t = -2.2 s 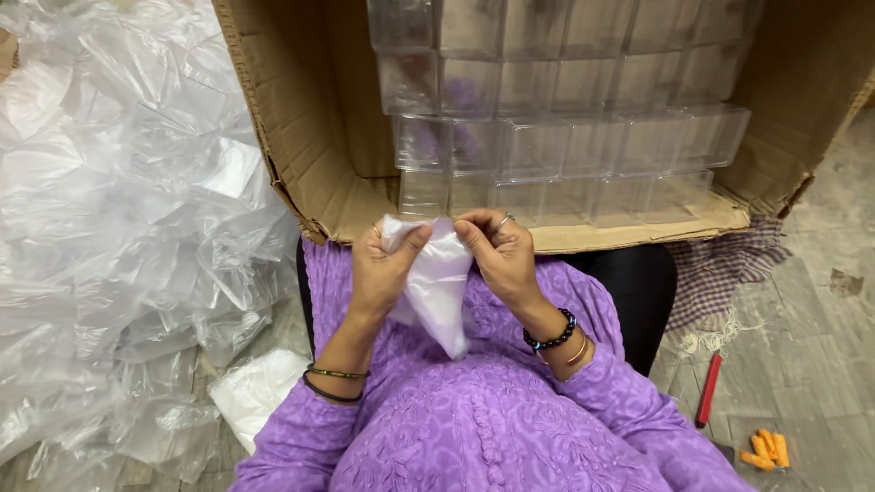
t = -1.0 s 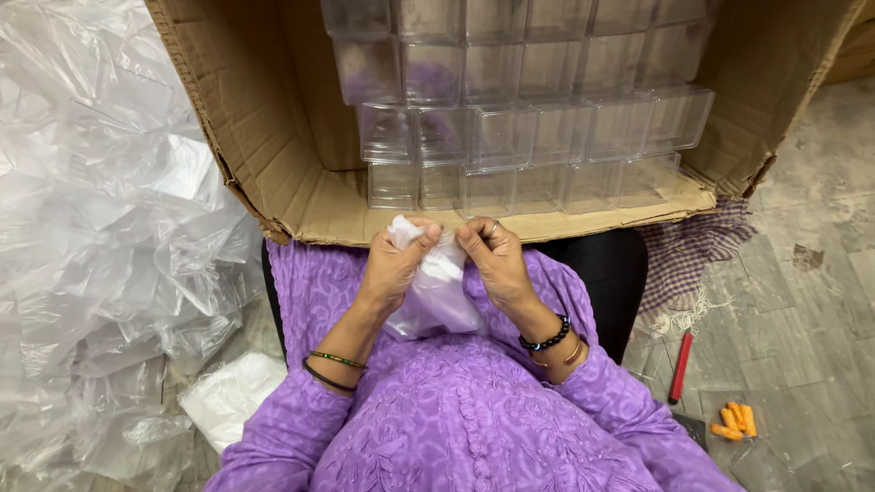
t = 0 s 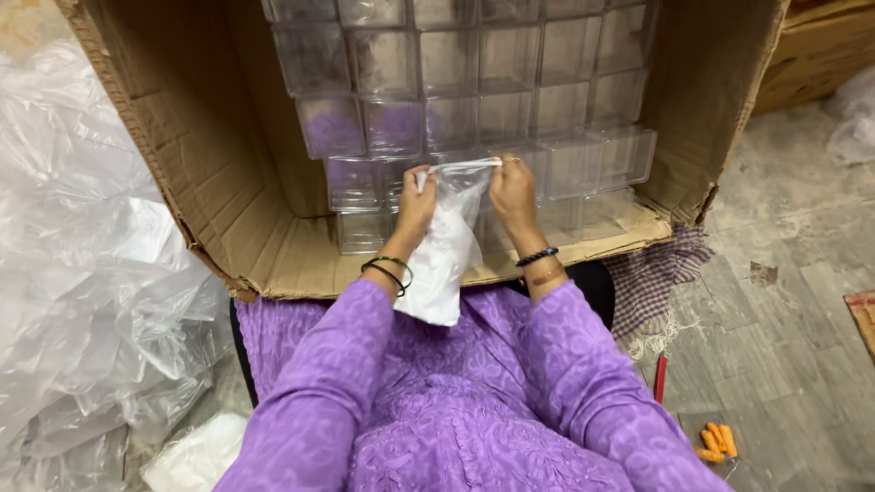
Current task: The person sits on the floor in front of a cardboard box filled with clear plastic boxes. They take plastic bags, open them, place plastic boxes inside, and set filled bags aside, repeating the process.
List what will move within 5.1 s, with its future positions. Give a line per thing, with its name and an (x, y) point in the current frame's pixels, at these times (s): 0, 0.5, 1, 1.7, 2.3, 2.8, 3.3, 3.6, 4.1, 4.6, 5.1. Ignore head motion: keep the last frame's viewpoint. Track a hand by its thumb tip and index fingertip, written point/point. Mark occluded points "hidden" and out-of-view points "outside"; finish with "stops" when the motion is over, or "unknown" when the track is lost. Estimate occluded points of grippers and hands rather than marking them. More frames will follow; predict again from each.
bunch of plastic bags: (432, 271) (415, 317) (232, 442) (275, 315) (379, 325) (377, 329) (390, 335) (388, 333) (385, 324) (384, 317) (397, 343)
clear plastic bag: (462, 205) (461, 252) (273, 326) hidden hidden hidden hidden hidden hidden hidden hidden
clear plastic bag: hidden hidden hidden hidden (373, 360) (368, 344) (377, 346) (380, 355) (380, 357) (378, 361) (393, 350)
clear plastic box: (459, 175) (459, 248) (276, 327) hidden hidden hidden hidden hidden hidden hidden hidden
left hand: (434, 166)/(431, 162) (440, 212)/(443, 218) (191, 363)/(210, 349) (228, 272)/(249, 245) (370, 269)/(367, 257) (385, 273)/(380, 255) (388, 270)/(389, 275) (399, 287)/(398, 273) (405, 279)/(404, 280) (409, 279)/(400, 297) (412, 283)/(421, 293)
right hand: (495, 159)/(493, 151) (484, 227)/(486, 225) (392, 294)/(396, 290) (345, 299)/(342, 268) (402, 263)/(399, 271) (408, 268)/(401, 261) (416, 275)/(413, 273) (428, 274)/(425, 262) (425, 282)/(422, 276) (427, 283)/(427, 286) (450, 265)/(449, 281)

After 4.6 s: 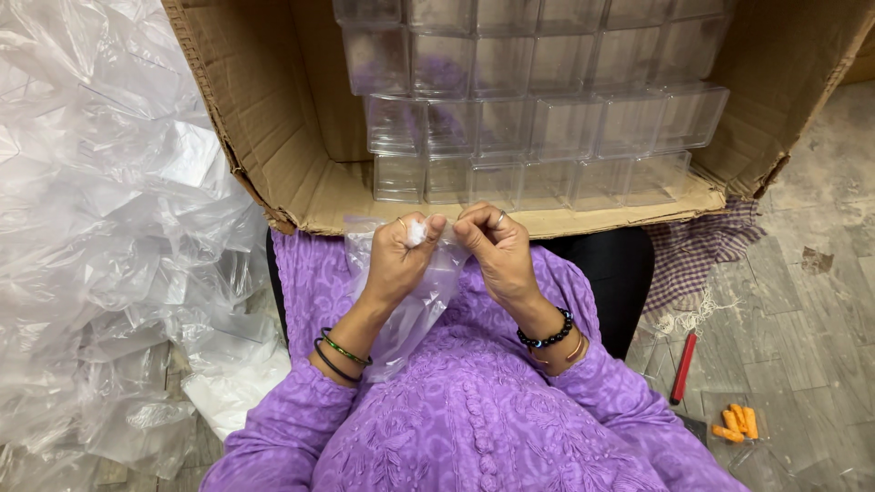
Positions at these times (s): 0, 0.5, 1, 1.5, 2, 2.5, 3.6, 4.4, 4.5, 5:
bunch of plastic bags: (416, 260) (427, 286) (447, 255) (434, 283) (368, 330) (206, 215) (431, 290) (513, 212) (511, 220) (418, 286)
clear plastic bag: (407, 301) (422, 293) (482, 188) (475, 203) (443, 248) (155, 155) hidden hidden hidden hidden
clear plastic bag: hidden hidden hidden hidden hidden hidden (443, 276) (556, 151) (560, 157) (502, 243)
clear plastic box: (498, 183) (498, 183) (498, 183) (486, 203) (440, 244) (146, 148) hidden hidden hidden hidden
clear plastic box: (563, 128) (563, 128) (563, 128) (563, 128) (563, 128) (563, 128) (563, 128) (563, 128) (568, 131) (509, 246)
left hand: (443, 223)/(433, 242) (446, 228)/(453, 240) (459, 171)/(452, 154) (458, 187)/(467, 191) (384, 250)/(405, 239) (147, 107)/(127, 123) (445, 190)/(433, 220) (531, 104)/(523, 97) (534, 101)/(532, 113) (479, 189)/(494, 204)
right hand: (462, 228)/(461, 232) (486, 215)/(482, 231) (517, 172)/(517, 159) (520, 183)/(515, 189) (443, 201)/(444, 199) (418, 208)/(425, 213) (476, 198)/(468, 208) (596, 101)/(597, 101) (606, 102)/(597, 110) (525, 159)/(528, 164)

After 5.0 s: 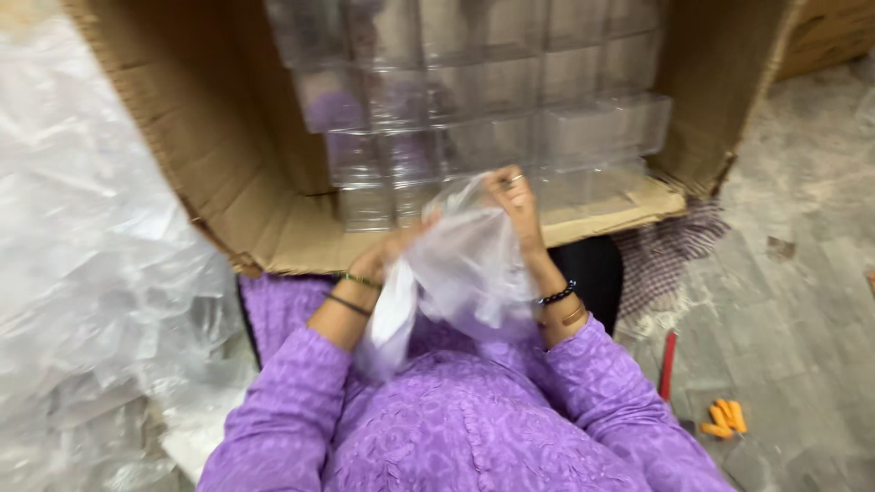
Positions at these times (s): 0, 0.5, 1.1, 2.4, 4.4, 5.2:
bunch of plastic bags: (391, 314) (119, 228) (316, 263) (482, 249) hidden (382, 311)
clear plastic bag: (472, 262) (18, 123) hidden hidden hidden hidden
clear plastic box: (476, 267) (20, 123) hidden hidden hidden hidden
clear plastic box: (636, 126) (636, 126) (636, 126) (636, 126) (441, 207) (445, 206)
left hand: (442, 211)/(460, 224) outside/(0, 125) (314, 174)/(305, 147) (523, 149)/(527, 148) unknown
right hand: (485, 178)/(489, 182) (409, 214)/(419, 220) (340, 248)/(343, 195) (591, 144)/(591, 136) (432, 232)/(460, 179) (417, 232)/(414, 236)

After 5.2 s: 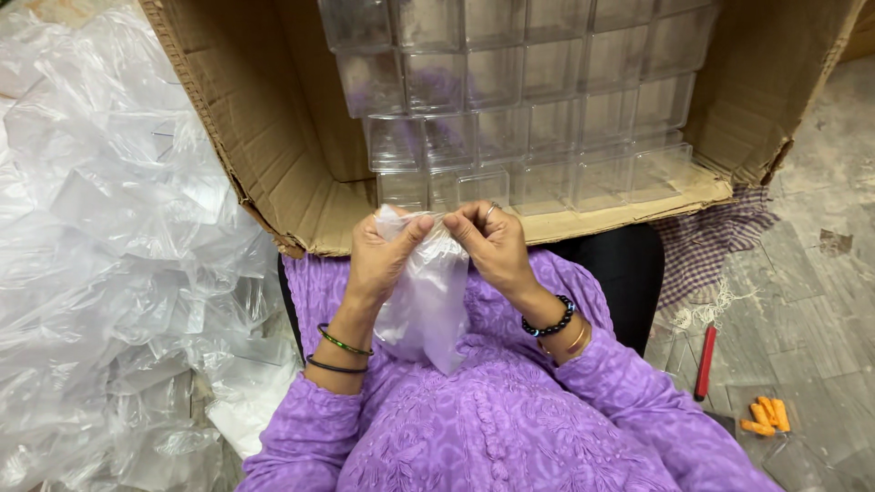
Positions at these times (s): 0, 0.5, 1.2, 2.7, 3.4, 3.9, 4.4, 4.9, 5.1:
bunch of plastic bags: (417, 294) (424, 303) (449, 271) (313, 257) (418, 280) (424, 285) (442, 294) (416, 296) (464, 269)
clear plastic bag: (432, 294) (432, 302) (473, 199) hidden hidden hidden hidden hidden hidden
clear plastic bag: hidden hidden hidden hidden (396, 301) (403, 306) (416, 305) (473, 284) (517, 232)
left hand: (429, 222)/(422, 215) (435, 217)/(437, 239) (452, 164)/(456, 170) (247, 172)/(254, 155) (410, 206)/(406, 206) (423, 212)/(422, 225) (435, 211)/(433, 227) (450, 221)/(457, 231) (504, 177)/(508, 174)
right hand: (453, 216)/(450, 220) (467, 219)/(464, 228) (507, 171)/(507, 183) (385, 206)/(383, 191) (441, 208)/(436, 189) (444, 214)/(440, 213) (461, 212)/(459, 216) (531, 224)/(528, 219) (566, 180)/(571, 173)

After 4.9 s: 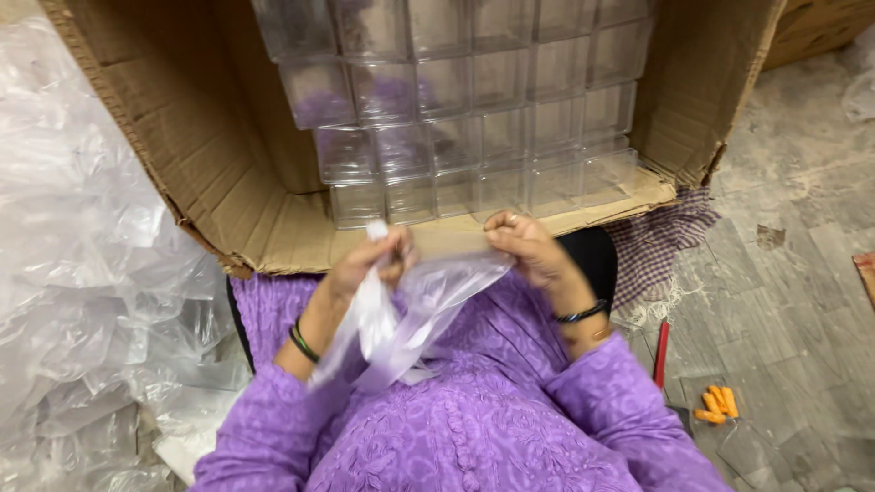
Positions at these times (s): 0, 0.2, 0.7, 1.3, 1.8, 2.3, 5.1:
bunch of plastic bags: (376, 314) (427, 282) (452, 287) (315, 412) (304, 403) (336, 401) (388, 324)
clear plastic bag: (435, 298) (478, 242) (477, 234) (249, 367) (285, 322) (266, 267) hidden
clear plastic box: (503, 191) (503, 191) (487, 218) (265, 349) (283, 323) (258, 275) hidden
left hand: (408, 235)/(416, 246) (463, 187)/(467, 184) (466, 173)/(480, 187) (228, 316)/(250, 307) (240, 307)/(256, 302) (320, 313)/(316, 315) (348, 205)/(369, 212)
right hand: (490, 234)/(487, 229) (523, 188)/(528, 181) (523, 172)/(523, 182) (323, 274)/(326, 283) (325, 299)/(333, 291) (259, 283)/(257, 269) outside

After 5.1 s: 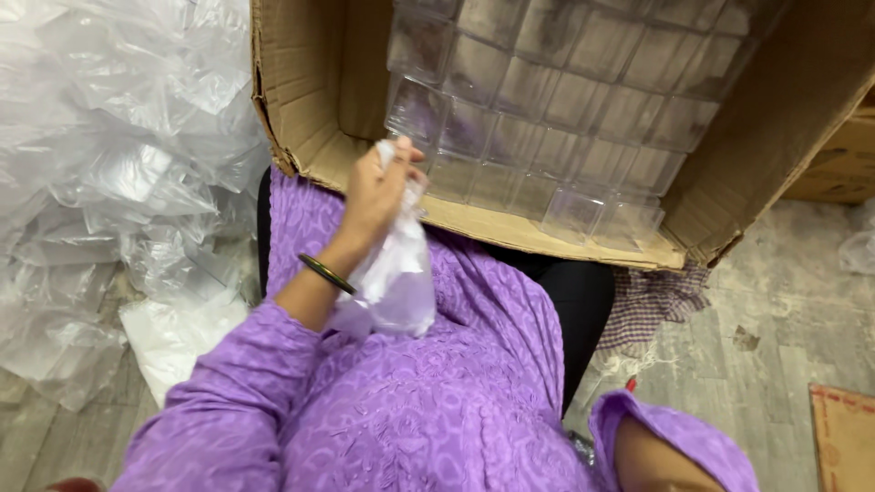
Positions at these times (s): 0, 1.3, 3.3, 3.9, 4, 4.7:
bunch of plastic bags: (394, 267) (414, 277) (39, 129) (356, 234) (372, 242) (383, 271)
clear plastic box: (629, 224) (629, 224) (491, 179) (457, 128) stops
left hand: (406, 141)/(418, 160) (462, 208)/(459, 223) (11, 39)/(30, 50) (315, 137)/(338, 123) (354, 142)/(377, 129) (419, 194)/(413, 211)
right hand: outside/(718, 486) (522, 235)/(518, 241) (464, 204)/(502, 171) (413, 202)/(419, 168) (398, 204)/(400, 174) (450, 207)/(444, 210)

